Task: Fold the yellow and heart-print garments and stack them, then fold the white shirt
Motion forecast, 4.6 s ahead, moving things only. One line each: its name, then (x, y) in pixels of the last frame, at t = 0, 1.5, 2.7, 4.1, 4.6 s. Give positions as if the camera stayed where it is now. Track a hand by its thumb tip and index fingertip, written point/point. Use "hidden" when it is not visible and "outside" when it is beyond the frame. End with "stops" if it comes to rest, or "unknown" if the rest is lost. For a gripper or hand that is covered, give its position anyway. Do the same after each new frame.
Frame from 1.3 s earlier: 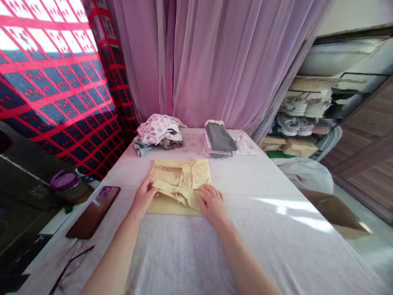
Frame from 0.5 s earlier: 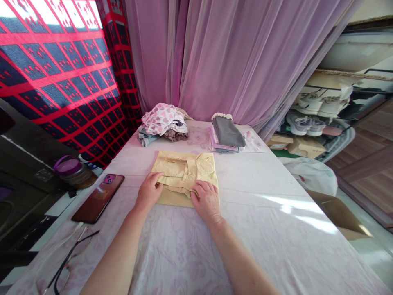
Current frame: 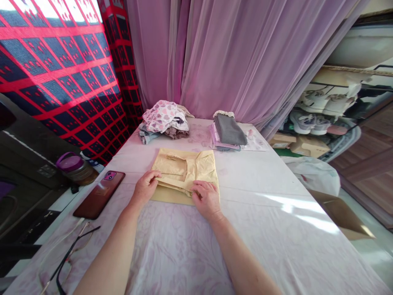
left hand: (154, 180)/(160, 177) (156, 186)/(160, 184) (187, 207)/(196, 199) (189, 207)/(195, 200) (157, 175)/(160, 173)
right hand: (195, 192)/(190, 192) (196, 197)/(195, 195) (205, 186)/(205, 192) (197, 165)/(197, 156) (188, 181)/(188, 173)

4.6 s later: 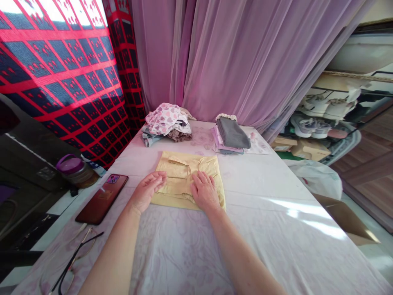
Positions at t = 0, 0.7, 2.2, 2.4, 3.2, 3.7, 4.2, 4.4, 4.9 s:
left hand: (162, 178)/(164, 176) (157, 187)/(157, 188) (168, 187)/(163, 177) (168, 187)/(163, 177) (168, 162)/(169, 154) (164, 161)/(166, 158) (186, 167)/(189, 161) (184, 169)/(183, 162) (172, 165)/(170, 159)
right hand: (192, 185)/(192, 176) (186, 190)/(187, 196) (194, 185)/(194, 189) (193, 169)/(193, 160) (185, 172)/(188, 164) stops

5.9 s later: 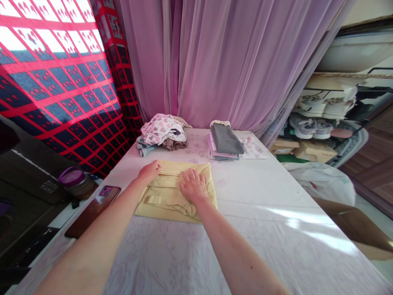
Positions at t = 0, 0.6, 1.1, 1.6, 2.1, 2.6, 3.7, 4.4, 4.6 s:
left hand: (160, 168)/(159, 168) (180, 177)/(181, 171) (172, 179)/(169, 170) (179, 179)/(179, 171) (170, 181)/(167, 172) (170, 181)/(167, 172) (196, 181)/(194, 172) (195, 181)/(193, 171) (192, 179)/(192, 170)
right hand: (180, 181)/(182, 172) (181, 181)/(183, 173) (181, 181)/(183, 173) (182, 181)/(182, 173) (181, 181)/(183, 173) (194, 177)/(197, 168) (200, 163)/(197, 160) (215, 180)/(210, 175) (221, 198)/(212, 190)

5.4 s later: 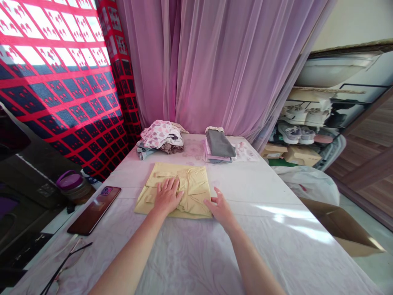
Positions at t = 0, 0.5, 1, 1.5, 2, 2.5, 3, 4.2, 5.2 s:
yellow garment: (178, 191) (175, 188) (162, 179) (158, 189) (157, 188) (187, 195) (186, 197) (185, 197) (179, 197)
left hand: (181, 191)/(178, 180) (173, 180)/(174, 175) (158, 172)/(161, 174) (152, 181)/(151, 180) (152, 187)/(146, 190) (178, 184)/(177, 181) (171, 179)/(171, 182) (178, 195)/(174, 183) (156, 184)/(156, 187)
right hand: (204, 200)/(214, 188) (190, 192)/(193, 172) (143, 202)/(147, 183) (175, 202)/(171, 197) (166, 198)/(168, 191) (180, 218)/(180, 223) (201, 171)/(200, 175) (192, 186)/(192, 179) (192, 187)/(192, 178)

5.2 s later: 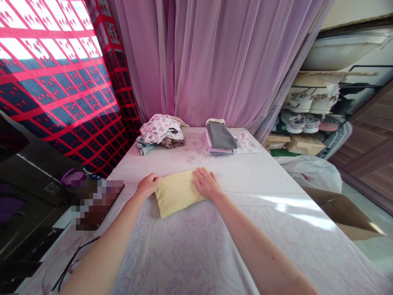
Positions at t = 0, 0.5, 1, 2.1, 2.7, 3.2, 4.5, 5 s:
yellow garment: (181, 191) (181, 191) (178, 192) (186, 190) (190, 189) (185, 190) stops
left hand: (158, 179)/(159, 182) (161, 180)/(160, 184) (196, 189)/(193, 179) (180, 196)/(178, 186) (187, 183)/(181, 175) (175, 187)/(168, 178) (171, 190)/(168, 179) (169, 193)/(167, 181)
right hand: (194, 180)/(194, 172) (194, 180)/(195, 172) (195, 180)/(195, 172) (185, 182)/(182, 175) (196, 179)/(194, 172) (197, 179)/(195, 172) (209, 200)/(201, 187) (212, 199)/(201, 188)

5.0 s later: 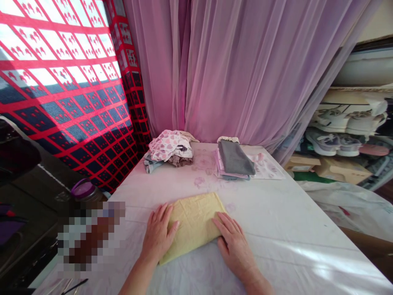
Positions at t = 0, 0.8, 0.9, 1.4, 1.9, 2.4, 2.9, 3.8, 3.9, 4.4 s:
left hand: (173, 221)/(172, 206) (175, 218)/(173, 206) (175, 219)/(175, 208) (188, 252)/(192, 230) (167, 236)/(183, 221) (161, 234)/(177, 216) (161, 236)/(177, 216) (159, 237)/(178, 218) (159, 237)/(177, 218) (161, 243)/(179, 221)
right hand: (224, 238)/(211, 220) (223, 233)/(211, 220) (223, 233)/(211, 220) (224, 232)/(213, 220) (221, 236)/(212, 228) (222, 249)/(210, 243) (217, 251)/(211, 247) (225, 247)/(213, 244) (227, 248)/(215, 245) (239, 248)/(228, 247)

